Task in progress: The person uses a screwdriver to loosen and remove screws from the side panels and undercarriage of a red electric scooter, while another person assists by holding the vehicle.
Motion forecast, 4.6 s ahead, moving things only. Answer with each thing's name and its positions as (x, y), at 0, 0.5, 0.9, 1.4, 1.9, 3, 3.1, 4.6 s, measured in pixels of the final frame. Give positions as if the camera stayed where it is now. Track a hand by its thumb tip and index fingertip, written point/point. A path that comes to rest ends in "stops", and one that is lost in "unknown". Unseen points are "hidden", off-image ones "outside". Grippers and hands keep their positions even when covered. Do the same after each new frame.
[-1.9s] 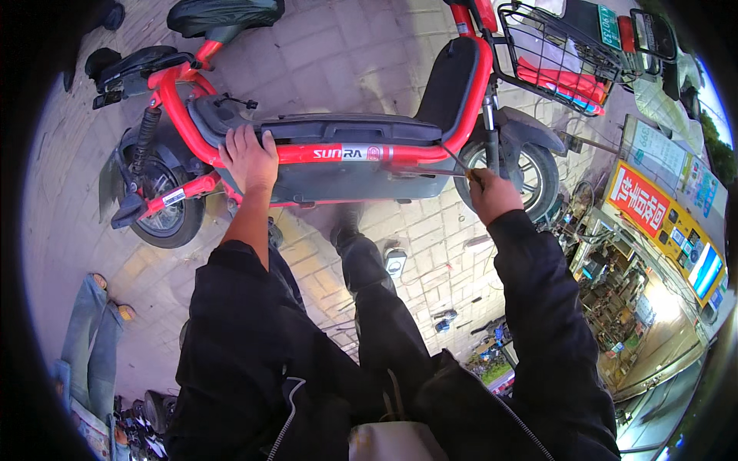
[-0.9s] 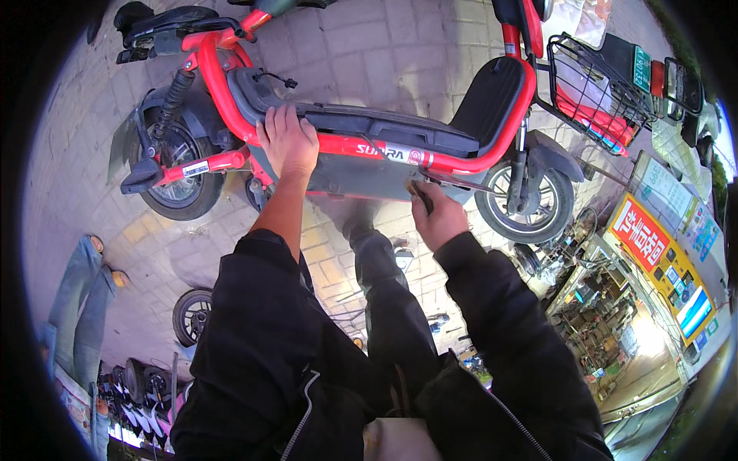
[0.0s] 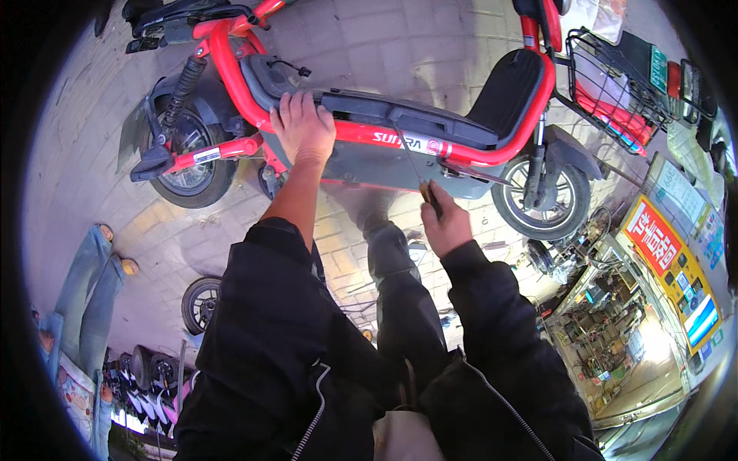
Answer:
long screwdriver with black and yellow handle: (421, 181) (396, 171) (409, 175) (506, 189) (521, 187) (509, 151) (491, 119) hidden
left hand: (321, 109)/(308, 93) (321, 111)/(308, 96) (322, 108)/(309, 94) (317, 109)/(305, 93) (319, 109)/(307, 93) (313, 109)/(299, 94) (302, 104)/(293, 89) (593, 243)/(595, 232)
right hand: (428, 205)/(433, 182) (405, 197)/(411, 181) (422, 203)/(423, 185) (509, 207)/(514, 198) (528, 207)/(530, 198) (519, 179)/(522, 162) (487, 143)/(497, 130) (481, 357)/(473, 354)

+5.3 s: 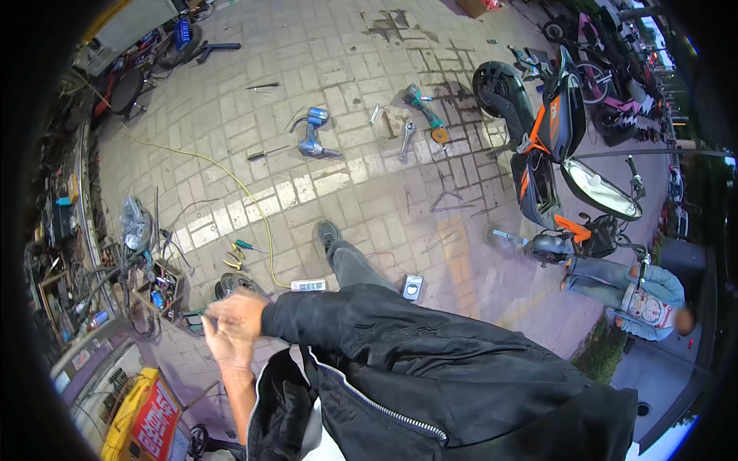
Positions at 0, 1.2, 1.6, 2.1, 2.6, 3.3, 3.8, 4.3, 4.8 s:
metal pry bar: (455, 207) (455, 207) (455, 207) (458, 206) (437, 296) (470, 382) (462, 401) (472, 403) (476, 401)
left hand: (205, 314)/(227, 296) (405, 192)/(399, 194) (429, 233)/(424, 232) (432, 218)/(429, 216) (477, 200)/(473, 197) (531, 235)/(529, 228) (547, 311)/(547, 303) (537, 344)/(540, 333) (547, 341)/(548, 332)
right hand: (224, 329)/(210, 313) (444, 221)/(445, 223) (439, 209)/(437, 213) (436, 205)/(437, 209) (423, 290)/(418, 290) (458, 373)/(452, 373) (456, 395)/(452, 394) (466, 400)/(463, 398) (470, 398)/(467, 395)

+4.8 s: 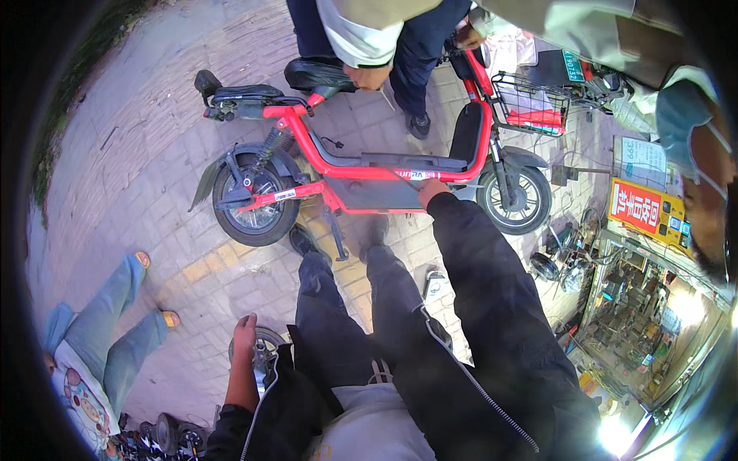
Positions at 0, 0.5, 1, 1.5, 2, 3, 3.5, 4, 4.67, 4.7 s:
metal pry bar: (404, 179) (394, 205) (400, 179) (389, 191) (457, 195) (487, 187) (481, 186) (482, 187) (418, 197) (418, 197)
left hand: (253, 314)/(250, 316) (300, 284)/(294, 287) (295, 283)/(289, 288) (301, 265)/(295, 269) (311, 250)/(304, 254) (362, 232)/(347, 235) (357, 236)/(346, 239) (355, 242)/(345, 244) (325, 268)/(314, 270) (325, 267)/(314, 269)
right hand: (420, 192)/(418, 191) (399, 218)/(398, 209) (411, 195)/(412, 191) (388, 208)/(397, 205) (472, 212)/(462, 204) (498, 209)/(495, 203) (491, 206)/(488, 202) (495, 205)/(491, 201) (426, 219)/(426, 213) (424, 220)/(424, 213)

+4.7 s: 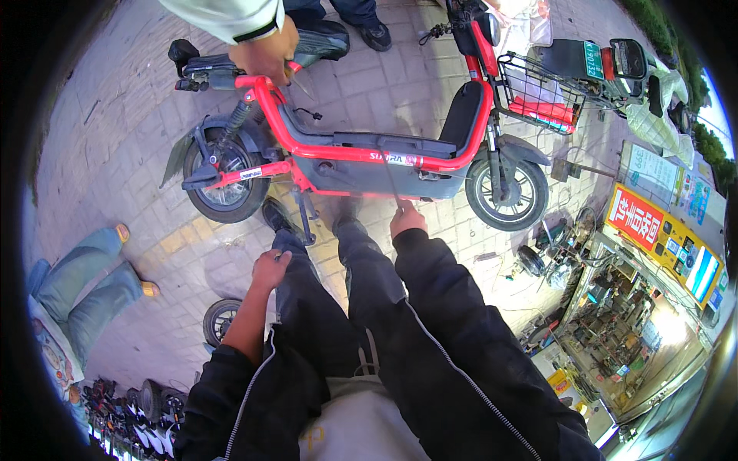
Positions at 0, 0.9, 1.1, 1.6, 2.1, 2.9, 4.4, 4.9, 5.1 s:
metal pry bar: (393, 184) (390, 191) (392, 180) (380, 205) (402, 169) (369, 205) (414, 234) (421, 267) (412, 288)
left hand: (288, 253)/(279, 253) (292, 255)/(282, 255) (291, 254)/(281, 252) (285, 257)/(275, 256) (272, 256)/(263, 255) (249, 260)/(242, 258) (297, 259)/(285, 255) (297, 254)/(285, 248) (283, 265)/(272, 261)
right hand: (398, 210)/(399, 202) (394, 222)/(395, 215) (404, 204)/(402, 198) (379, 227)/(381, 217) (417, 186)/(414, 182) (366, 239)/(371, 235) (409, 265)/(412, 262) (418, 300)/(420, 298) (410, 312)/(412, 311)

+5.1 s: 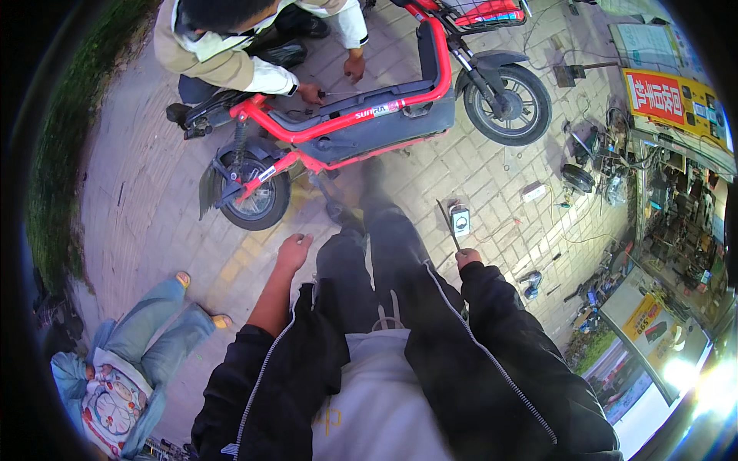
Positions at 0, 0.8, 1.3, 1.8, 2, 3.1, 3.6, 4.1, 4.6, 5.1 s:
metal pry bar: (450, 228) (481, 199) (493, 222) (501, 236) (502, 229) (492, 179) (494, 175) (490, 172) (490, 169) (473, 116)
left hand: (310, 236)/(304, 238) (326, 271)/(318, 276) (295, 273)/(288, 275) (305, 254)/(297, 256) (313, 268)/(303, 270) (341, 314)/(337, 316) (340, 308)/(336, 309) (341, 303)/(339, 307) (344, 300)/(343, 304) (344, 293)/(343, 302)
right hand: (455, 252)/(459, 252) (489, 227)/(490, 226) (491, 248)/(490, 247) (494, 260)/(493, 260) (500, 256)/(500, 256) (499, 203)/(498, 203) (501, 199)/(500, 200) (497, 196)/(496, 196) (497, 193)/(498, 196) (492, 139)/(486, 130)

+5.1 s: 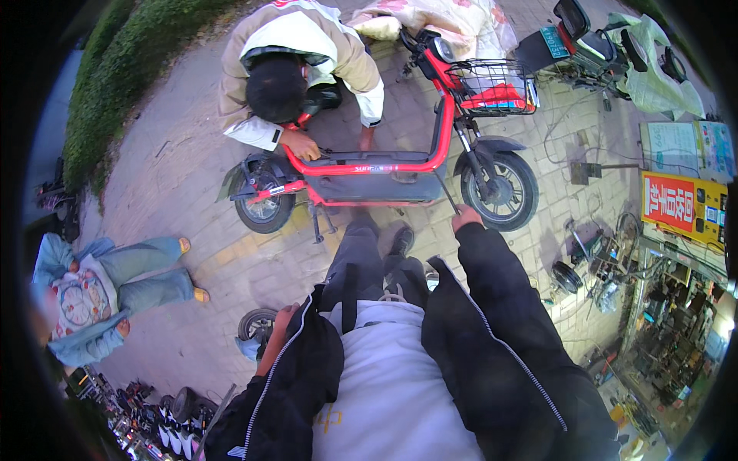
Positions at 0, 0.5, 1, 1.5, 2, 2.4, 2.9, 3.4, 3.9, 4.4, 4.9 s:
metal pry bar: (446, 192) (431, 167) (435, 173) stops
left hand: (296, 302)/(295, 310) (289, 278)/(287, 285) (301, 242)/(300, 249) (424, 172)/(438, 183) (433, 168)/(441, 173) (436, 173)/(442, 176) (439, 177)/(442, 182) (417, 178)/(425, 187) (437, 175)/(445, 181) (437, 176)/(443, 181) (437, 169)/(443, 177)
right hand: (456, 216)/(456, 207) (431, 175)/(438, 175) (431, 179)/(439, 183) (425, 177)/(434, 183) (432, 185)/(437, 191) (431, 184)/(435, 191) (436, 183)/(434, 193) (432, 180)/(438, 190) (429, 196)/(432, 201) stops

